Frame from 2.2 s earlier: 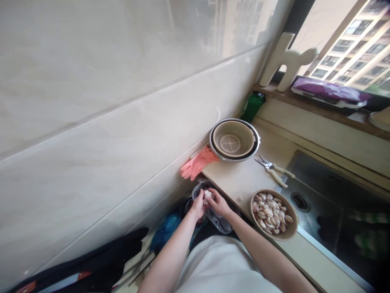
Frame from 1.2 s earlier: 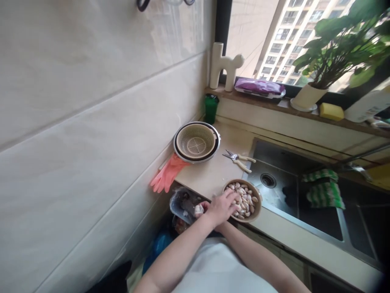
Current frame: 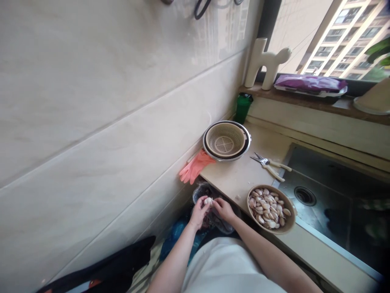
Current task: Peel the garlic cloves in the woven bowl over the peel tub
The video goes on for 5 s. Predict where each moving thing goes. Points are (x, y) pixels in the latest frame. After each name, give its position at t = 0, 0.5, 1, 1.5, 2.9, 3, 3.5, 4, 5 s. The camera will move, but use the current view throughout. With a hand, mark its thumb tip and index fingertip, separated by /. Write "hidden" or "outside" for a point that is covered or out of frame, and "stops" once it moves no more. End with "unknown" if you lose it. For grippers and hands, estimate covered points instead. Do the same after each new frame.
white garlic bulb: (208, 201) (211, 202) (210, 201) (209, 199) (207, 203) (207, 203) (216, 204) (215, 205) (208, 206)
left hand: (210, 202)/(207, 198) (212, 199)/(211, 201) (211, 199)/(210, 201) (214, 203)/(210, 194) (210, 207)/(207, 200) (211, 208)/(209, 201) (223, 208)/(218, 201) (220, 208)/(214, 202) (214, 210)/(208, 203)

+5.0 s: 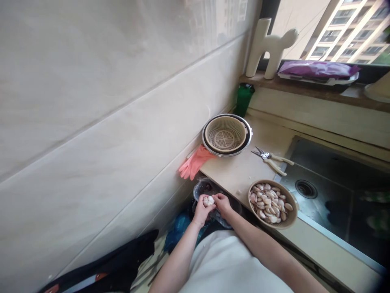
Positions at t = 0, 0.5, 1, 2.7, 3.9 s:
right hand: (211, 194)/(215, 200) (209, 198)/(212, 200) (211, 201)/(212, 203) (208, 195)/(207, 198) (209, 195)/(206, 194)

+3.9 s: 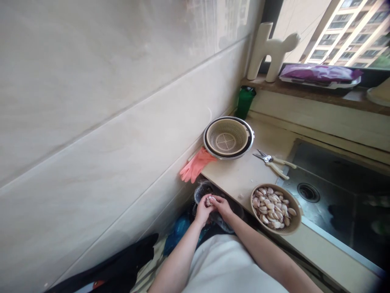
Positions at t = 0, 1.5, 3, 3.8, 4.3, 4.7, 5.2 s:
white garlic bulb: (208, 201) (248, 206) (274, 207) (288, 213) (281, 211) (277, 207) (259, 211)
left hand: (217, 205)/(212, 195) (252, 196)/(246, 197) (268, 190)/(270, 197) (304, 216)/(294, 205) (291, 212)/(285, 206) (287, 211)/(279, 204) (258, 203)/(257, 206)
right hand: (211, 199)/(208, 198) (246, 210)/(247, 207) (278, 205)/(270, 201) (293, 207)/(282, 209) (290, 198)/(281, 206) (286, 204)/(282, 203) (262, 201)/(262, 208)

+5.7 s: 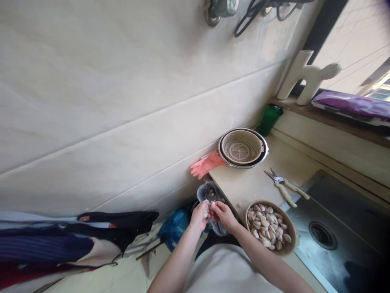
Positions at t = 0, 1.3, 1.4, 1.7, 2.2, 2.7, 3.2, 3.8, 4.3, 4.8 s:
white garlic bulb: (208, 211) hidden hidden (227, 211) (246, 216) (248, 220) (255, 218) (254, 222) (252, 217) (259, 222)
left hand: (209, 200)/(209, 204) (207, 199)/(204, 202) (209, 200)/(206, 202) (231, 201)/(233, 205) (254, 224)/(253, 212) (253, 226)/(253, 215) (264, 225)/(258, 214) (264, 232)/(260, 219) (263, 228)/(256, 214) (265, 232)/(262, 217)
right hand: (212, 203)/(212, 210) (210, 204)/(212, 208) (212, 201)/(212, 208) (246, 214)/(244, 219) (248, 216)/(250, 218) (254, 220)/(248, 219) (271, 218)/(267, 223) (259, 219)/(257, 224) (264, 218)/(259, 220) (271, 223)/(269, 224)

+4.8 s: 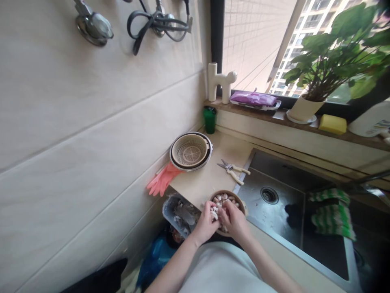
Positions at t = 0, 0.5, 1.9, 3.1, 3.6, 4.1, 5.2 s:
white garlic bulb: (214, 212) (218, 216) (216, 217) (216, 213) (216, 215) (215, 213) (206, 216)
left hand: (221, 219)/(216, 207) (227, 221)/(223, 212) (219, 225)/(220, 214) (222, 217)/(221, 210) (222, 217)/(221, 214) (221, 217)/(220, 213) (202, 203)/(208, 212)
right hand: (222, 209)/(222, 211) (222, 213)/(219, 215) (220, 213)/(218, 218) (226, 207)/(224, 212) (220, 213)/(221, 217) (223, 207)/(221, 214) (208, 217)/(204, 212)

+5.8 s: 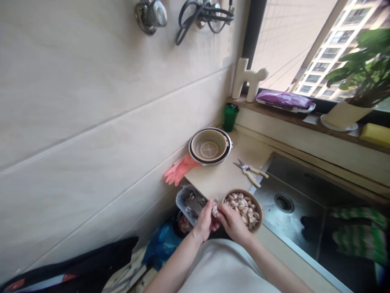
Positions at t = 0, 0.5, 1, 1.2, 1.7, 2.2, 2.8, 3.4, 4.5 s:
white garlic bulb: (215, 211) (224, 215) (230, 215) (231, 214) (234, 209) (234, 209) (232, 211) (235, 210) (237, 205)
left hand: (213, 199)/(217, 210) (223, 197)/(228, 212) unknown
right hand: (217, 215)/(216, 218) (228, 214)/(221, 209) (232, 211)/(230, 218) (233, 210)/(231, 218) (237, 206)/(234, 205) (238, 206)/(235, 206) (247, 200)/(245, 207) (240, 207)/(239, 212) (237, 205)/(232, 206)

